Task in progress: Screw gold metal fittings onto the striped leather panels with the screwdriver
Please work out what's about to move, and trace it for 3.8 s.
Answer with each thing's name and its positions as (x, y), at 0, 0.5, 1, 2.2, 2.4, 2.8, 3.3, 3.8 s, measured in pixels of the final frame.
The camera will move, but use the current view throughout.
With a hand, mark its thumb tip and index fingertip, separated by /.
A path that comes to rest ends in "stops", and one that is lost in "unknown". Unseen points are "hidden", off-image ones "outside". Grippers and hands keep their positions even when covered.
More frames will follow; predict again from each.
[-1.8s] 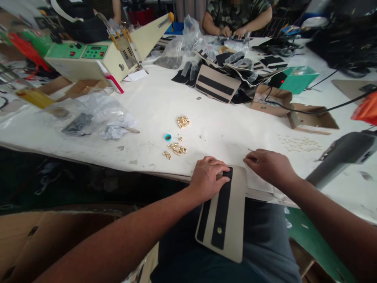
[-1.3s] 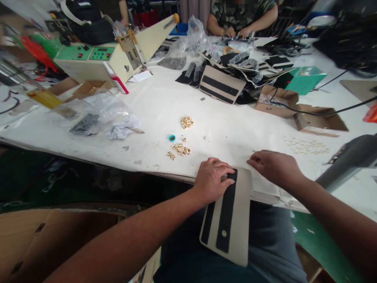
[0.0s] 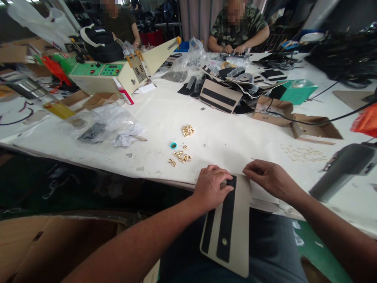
grey electric screwdriver: (343, 170) (343, 170) (343, 170) (341, 169) (340, 169) (310, 164) (275, 160) (268, 161)
right hand: (245, 172)/(245, 175) (235, 183)/(236, 187) (235, 183)/(236, 186) unknown

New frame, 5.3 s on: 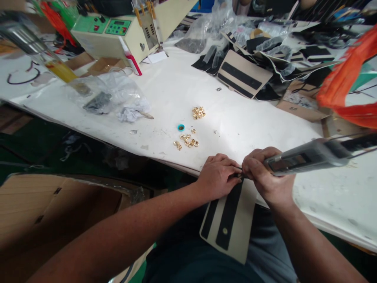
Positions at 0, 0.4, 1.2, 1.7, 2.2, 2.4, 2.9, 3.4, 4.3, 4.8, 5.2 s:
beige and black striped leather panel: (229, 215) (228, 217) (230, 209) (249, 208) (271, 229) (270, 224) (275, 242) (281, 250) (266, 225) (274, 215) (260, 192)
grey electric screwdriver: (300, 159) (300, 158) (351, 175) stops
left hand: (240, 180)/(241, 176) (239, 181)/(242, 174) (234, 175)/(230, 178) (254, 206)/(241, 186) (268, 202)/(258, 187) (267, 202)/(263, 190) (271, 200)/(276, 200) (293, 237)/(281, 209) (280, 217)/(262, 193) (274, 200)/(267, 190) (264, 190)/(258, 186)
right hand: (247, 160)/(256, 167) (252, 159)/(258, 166) (294, 225)/(283, 211) (235, 250)/(226, 221) (299, 216)/(297, 202) (279, 203)/(281, 203) (293, 214)/(282, 202) (297, 216)/(291, 205) (314, 220)/(314, 201) unknown

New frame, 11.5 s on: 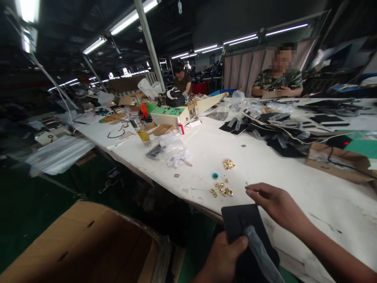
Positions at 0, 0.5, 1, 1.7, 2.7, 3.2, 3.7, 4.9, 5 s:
beige and black striped leather panel: (250, 245) hidden hidden (319, 271) (312, 261) (314, 264) outside outside outside
left hand: (249, 238)/(253, 234) (206, 203)/(207, 196) unknown

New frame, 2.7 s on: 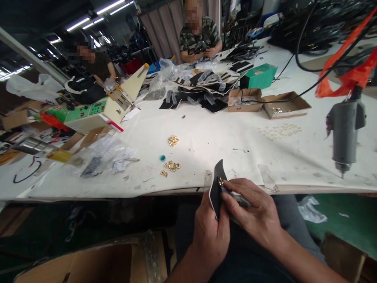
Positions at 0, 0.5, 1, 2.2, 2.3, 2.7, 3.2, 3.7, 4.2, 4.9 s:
beige and black striped leather panel: (219, 195) (221, 195) (245, 213) (244, 211) (244, 211) (247, 210) (240, 207) (241, 204) (245, 213) (248, 217)
left hand: (224, 204)/(225, 187) (232, 209)/(219, 183) (238, 208)/(230, 178) (231, 176)/(230, 165) (231, 176)/(231, 165) (229, 173)/(231, 161) (231, 176)/(234, 168) (234, 178)/(233, 170) (238, 180)/(234, 171) (240, 180)/(234, 170)
right hand: (225, 194)/(222, 186) (217, 209)/(222, 187) (239, 182)/(240, 193) (236, 173)/(240, 175) (237, 173)/(238, 172) (239, 172)/(239, 171) (244, 160)/(246, 160) (271, 141)/(270, 142) (273, 143)/(274, 147) (233, 173)/(236, 178)

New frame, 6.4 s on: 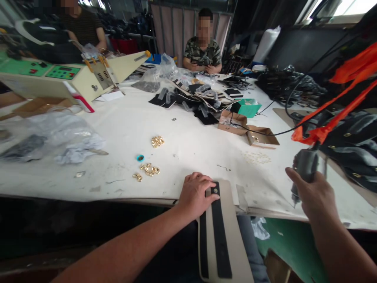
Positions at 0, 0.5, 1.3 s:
grey electric screwdriver: (305, 173) (270, 168) (253, 168)
right hand: (288, 170)/(298, 173) (240, 170)/(244, 175) (222, 172)/(227, 178)

